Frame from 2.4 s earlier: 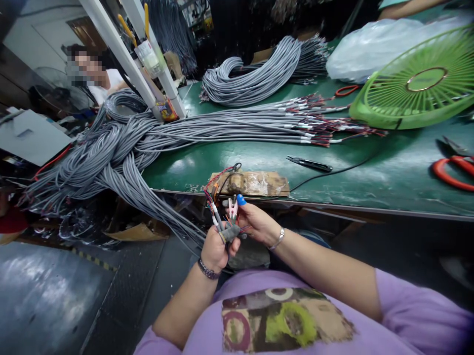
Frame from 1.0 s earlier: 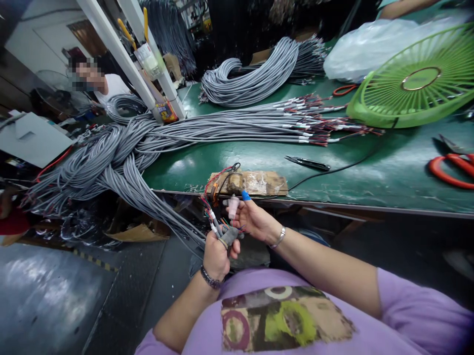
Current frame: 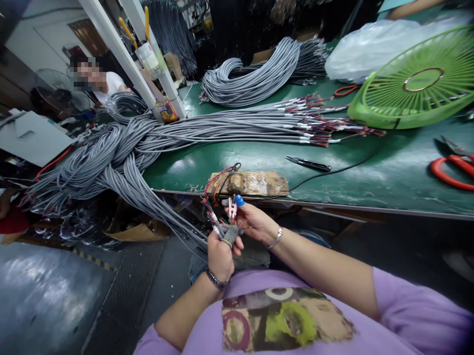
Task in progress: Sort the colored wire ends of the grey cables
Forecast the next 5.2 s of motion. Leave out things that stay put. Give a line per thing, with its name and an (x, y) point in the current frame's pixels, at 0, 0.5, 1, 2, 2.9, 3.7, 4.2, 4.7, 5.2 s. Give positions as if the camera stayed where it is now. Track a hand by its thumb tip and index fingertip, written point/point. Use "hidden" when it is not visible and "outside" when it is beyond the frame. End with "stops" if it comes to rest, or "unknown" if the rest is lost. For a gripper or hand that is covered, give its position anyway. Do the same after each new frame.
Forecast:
bunch of grey cables with colored wire ends: (218, 229) (217, 234) (226, 233) (210, 235) (211, 225) (210, 233) (214, 226) (211, 233) (214, 228)
left hand: (236, 223)/(235, 233) (235, 231)/(235, 241) (245, 235)/(243, 247) (228, 230)/(231, 239) (232, 224)/(238, 233) (230, 230)/(237, 239) (234, 224)/(238, 234) (230, 227)/(236, 235) (234, 225)/(237, 234)
right hand: (233, 194)/(229, 204) (236, 199)/(230, 215) (235, 227)/(240, 231) (228, 225)/(234, 229) (234, 195)/(232, 209) (235, 196)/(230, 209) (236, 195)/(230, 207) (236, 200)/(234, 211) (234, 195)/(231, 205)

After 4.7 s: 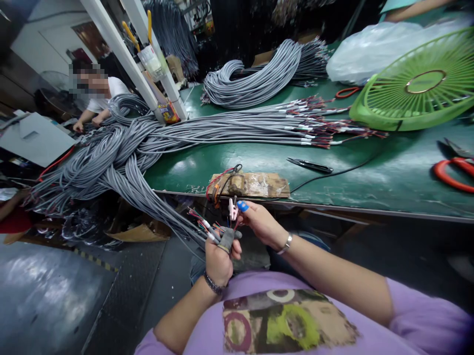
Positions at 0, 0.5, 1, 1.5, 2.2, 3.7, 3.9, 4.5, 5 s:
bunch of grey cables with colored wire ends: (212, 234) (215, 229) (210, 239) (211, 238) (213, 238) (216, 239) (218, 242) (220, 239) (213, 230)
left hand: (230, 229)/(236, 236) (235, 226)/(237, 235) (228, 233)/(233, 241) (229, 233)/(235, 241) (234, 236)/(239, 245) (234, 234)/(238, 243) (235, 235)/(239, 249) (237, 236)/(241, 250) (233, 229)/(238, 236)
right hand: (237, 201)/(235, 212) (235, 196)/(232, 206) (241, 227)/(238, 224) (236, 233)/(235, 233) (240, 211)/(238, 219) (244, 210)/(235, 224) (238, 231)/(240, 232) (233, 232)/(240, 235) (238, 202)/(233, 215)

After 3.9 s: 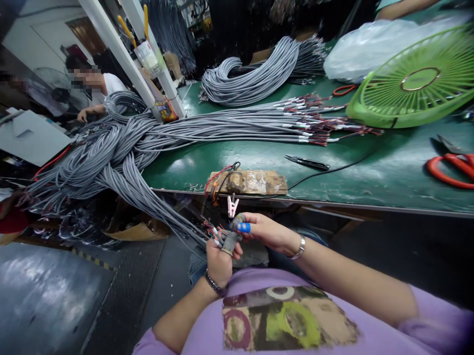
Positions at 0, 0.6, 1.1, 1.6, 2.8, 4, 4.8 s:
bunch of grey cables with colored wire ends: (217, 240) (218, 237) (211, 228) (215, 222) (213, 229) (207, 241) (211, 231)
left hand: (234, 233)/(238, 246) (235, 234)/(239, 247) (231, 227)/(236, 233) (236, 224)/(240, 232) (233, 224)/(235, 232) (231, 239)/(230, 233) (234, 230)/(232, 224)
right hand: (237, 228)/(238, 230) (232, 230)/(238, 232) (236, 199)/(232, 212) (234, 194)/(231, 207) (235, 195)/(230, 204) (238, 204)/(234, 216) (234, 194)/(229, 207)

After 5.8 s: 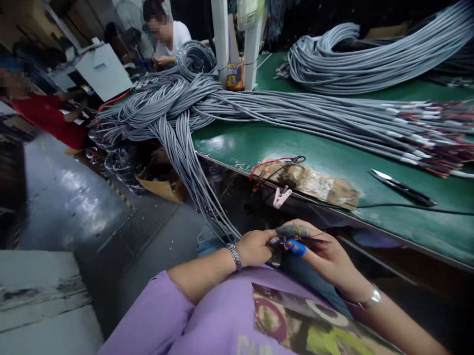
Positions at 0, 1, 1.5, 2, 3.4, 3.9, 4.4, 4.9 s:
bunch of grey cables with colored wire ends: (273, 242) (260, 226) (250, 218) (258, 219) (246, 215) (251, 214) (247, 215) (244, 210)
left hand: (282, 251)/(288, 240) (278, 232)/(276, 240) (274, 225)/(266, 231) (280, 228)/(269, 235) (270, 219)/(263, 229) (275, 224)/(265, 235) (270, 218)/(264, 228) (270, 214)/(262, 223)
right hand: (288, 245)/(280, 235) (285, 223)/(285, 225) (273, 221)/(273, 221) (273, 218)/(274, 224) (278, 210)/(278, 219) (273, 218)/(274, 221) (270, 213)/(272, 221) (294, 194)/(282, 203)

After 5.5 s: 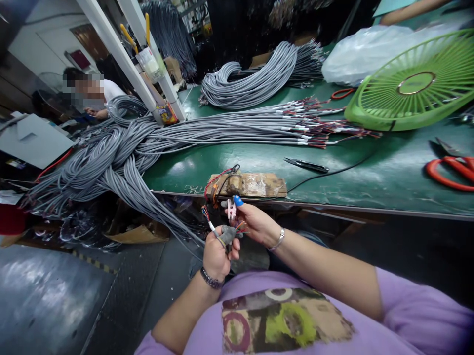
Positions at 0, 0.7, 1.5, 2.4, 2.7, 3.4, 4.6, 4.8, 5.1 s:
bunch of grey cables with colored wire ends: (213, 229) (210, 233) (211, 231) (212, 231) (210, 239) (210, 231) (221, 240) (227, 243) (217, 240)
left hand: (233, 226)/(232, 236) (231, 230)/(231, 240) (233, 230)/(232, 241) (232, 226)/(232, 235) (229, 232)/(231, 242) (230, 227)/(231, 235) (238, 236)/(238, 246) (247, 241)/(245, 251) (235, 236)/(236, 247)
right hand: (232, 195)/(229, 205) (235, 199)/(231, 210) (237, 195)/(227, 207) (232, 199)/(229, 207) (234, 197)/(227, 207) (232, 196)/(227, 204) (236, 232)/(241, 234) (231, 237)/(237, 237) (237, 220)/(242, 226)

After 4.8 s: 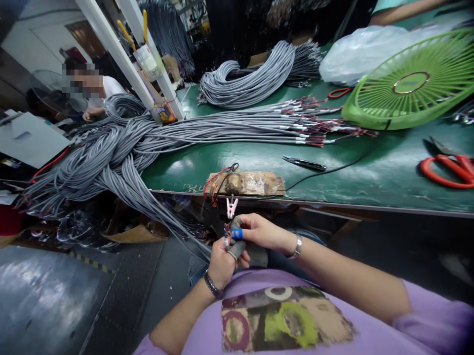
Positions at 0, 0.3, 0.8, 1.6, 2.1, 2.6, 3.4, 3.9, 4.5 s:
bunch of grey cables with colored wire ends: (226, 242) (216, 238) (209, 235) (213, 226) (214, 233) (217, 229) (209, 234) (214, 232) (218, 237)
left hand: (246, 240)/(244, 249) (234, 235)/(235, 245) (231, 233)/(232, 243) (234, 226)/(234, 236) (232, 226)/(235, 235) (235, 223)/(235, 233) (226, 225)/(228, 233) (231, 222)/(232, 233) (232, 230)/(233, 239)
right hand: (230, 235)/(236, 235) (236, 218)/(241, 225) (236, 201)/(232, 212) (236, 191)/(227, 205) (235, 196)/(230, 209) (232, 194)/(227, 204) (237, 198)/(232, 210) (233, 195)/(228, 205) (232, 220)/(234, 224)

